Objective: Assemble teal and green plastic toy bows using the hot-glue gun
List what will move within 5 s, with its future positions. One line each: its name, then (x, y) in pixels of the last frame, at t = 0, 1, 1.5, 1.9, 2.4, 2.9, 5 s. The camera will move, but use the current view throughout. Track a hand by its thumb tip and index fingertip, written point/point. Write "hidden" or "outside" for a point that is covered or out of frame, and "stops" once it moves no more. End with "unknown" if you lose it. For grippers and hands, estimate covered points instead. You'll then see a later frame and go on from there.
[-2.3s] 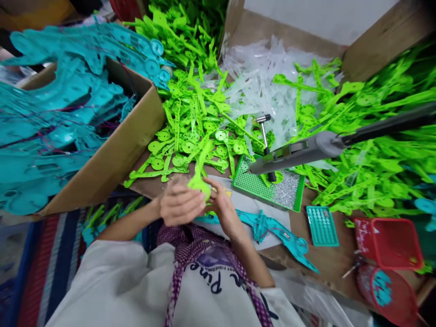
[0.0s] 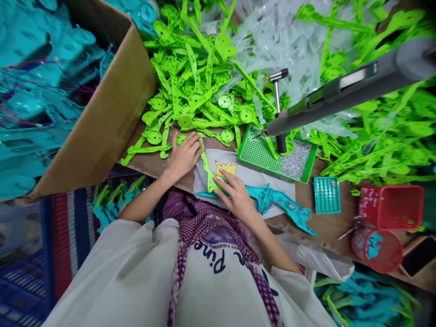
gray electric screwdriver: (347, 91) (347, 91) (347, 91) (322, 92) (304, 93) (311, 98) hidden
left hand: (203, 148)/(205, 146) (208, 166)/(209, 156) (206, 154)/(206, 141) (204, 152)/(207, 142) (204, 153)/(208, 141) (205, 152)/(208, 141) (205, 154)/(207, 147)

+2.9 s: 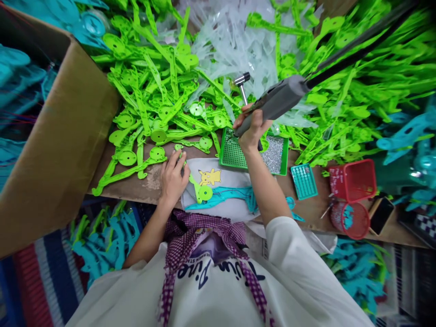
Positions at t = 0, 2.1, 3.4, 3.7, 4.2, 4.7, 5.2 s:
gray electric screwdriver: (272, 104) hidden (271, 107) (271, 131) (209, 145) (193, 158) (279, 82)
green bow limb cover: (196, 184) (196, 187) (191, 176) (190, 177) (192, 179) (193, 184) (191, 178)
left hand: (186, 165)/(187, 153) (186, 167)/(187, 159) (205, 194)/(205, 181) (208, 214)/(207, 191) (210, 212)/(208, 191) (208, 204)/(206, 193) (211, 188)/(210, 186)

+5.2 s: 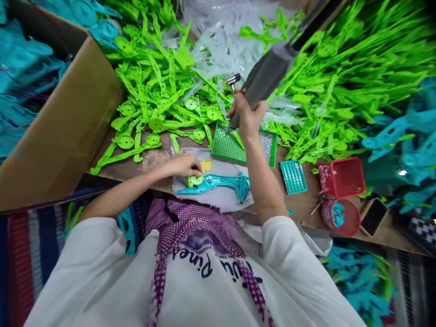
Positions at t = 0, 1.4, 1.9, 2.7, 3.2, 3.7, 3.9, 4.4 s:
gray electric screwdriver: (262, 80) (233, 153) (242, 138) (258, 112) (248, 53) stops
teal toy bow body: (240, 185) (240, 185) (240, 185) (220, 179) (226, 178) (224, 176) (230, 178) (224, 172)
green bow limb cover: (184, 165) (186, 173) (179, 169) (169, 164) (167, 164) (164, 156) (167, 153) (169, 156)
thin purple bowstring: hidden hidden hidden hidden hidden hidden (260, 181) (280, 175)
right hand: (238, 96)/(231, 98) (206, 178)/(185, 167) unknown

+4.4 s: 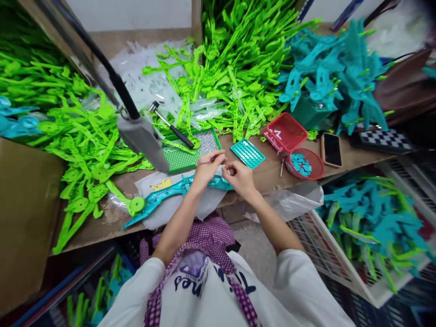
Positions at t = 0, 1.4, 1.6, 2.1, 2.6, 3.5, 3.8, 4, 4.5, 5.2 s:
green bow limb piece: hidden hidden hidden hidden hidden hidden hidden (217, 99) (215, 96) (228, 156)
thin purple bowstring: (223, 163) (215, 176) (213, 178) (208, 177) (210, 179) stops
clear plastic insert: (236, 94) (236, 94) (241, 101) (246, 88) (269, 89) (244, 109) stops
left hand: (225, 157)/(225, 154) (219, 177)/(214, 176) (218, 178)/(213, 177) (213, 176)/(209, 177) (214, 178)/(210, 179) stops
right hand: (224, 168)/(225, 171) (256, 122)/(250, 122) (248, 110)/(244, 110) (242, 81)/(241, 81) (267, 74)/(265, 79) (219, 95)/(222, 93) (220, 96)/(220, 96) (221, 92)/(225, 85) (218, 90)/(222, 87) (234, 172)/(236, 172)

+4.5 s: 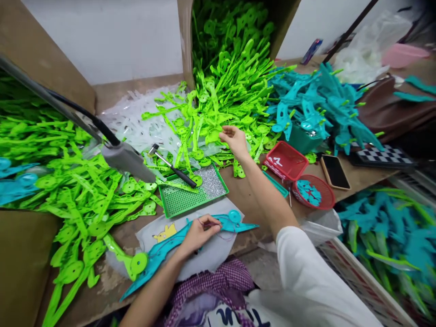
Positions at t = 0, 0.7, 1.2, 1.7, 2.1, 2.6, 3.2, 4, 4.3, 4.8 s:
green bow limb piece: (213, 137) (233, 194) (235, 196) (239, 196) (241, 199) (234, 203) (237, 214) (248, 215) stops
thin purple bowstring: (217, 226) (219, 229) (217, 225) (218, 224) (218, 224) (217, 225) (239, 214) (244, 218) (246, 213) (239, 217)
left hand: (222, 227)/(220, 226) (222, 231)/(219, 227) (221, 227)/(217, 223) (221, 225)/(217, 221) (222, 226)/(217, 221) (221, 228)/(216, 224) (244, 211)/(241, 209) (242, 226)/(239, 229) (240, 223)/(234, 213) (234, 223)/(238, 210)
right hand: (216, 133)/(219, 128) (242, 214)/(244, 210) (239, 215)/(244, 210) (238, 215)/(246, 210) (240, 218)/(247, 212) (239, 219)/(234, 208) (248, 223)/(242, 221) (246, 208)/(244, 206) (258, 215)/(259, 212) (245, 220)/(247, 221)

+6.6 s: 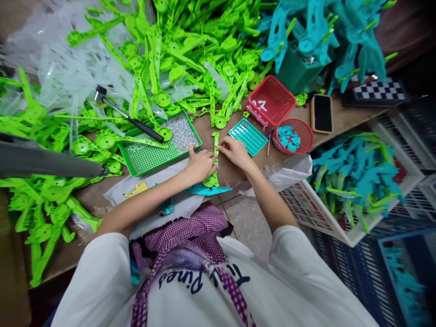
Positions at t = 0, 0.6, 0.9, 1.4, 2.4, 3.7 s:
thin purple bowstring: (217, 151) (217, 142) (219, 144) (214, 153) stops
left hand: (218, 166)/(218, 162) (212, 145)/(216, 146) (221, 153)/(222, 152) (212, 160)/(213, 158) (212, 167)/(216, 165) (210, 165)/(210, 166)

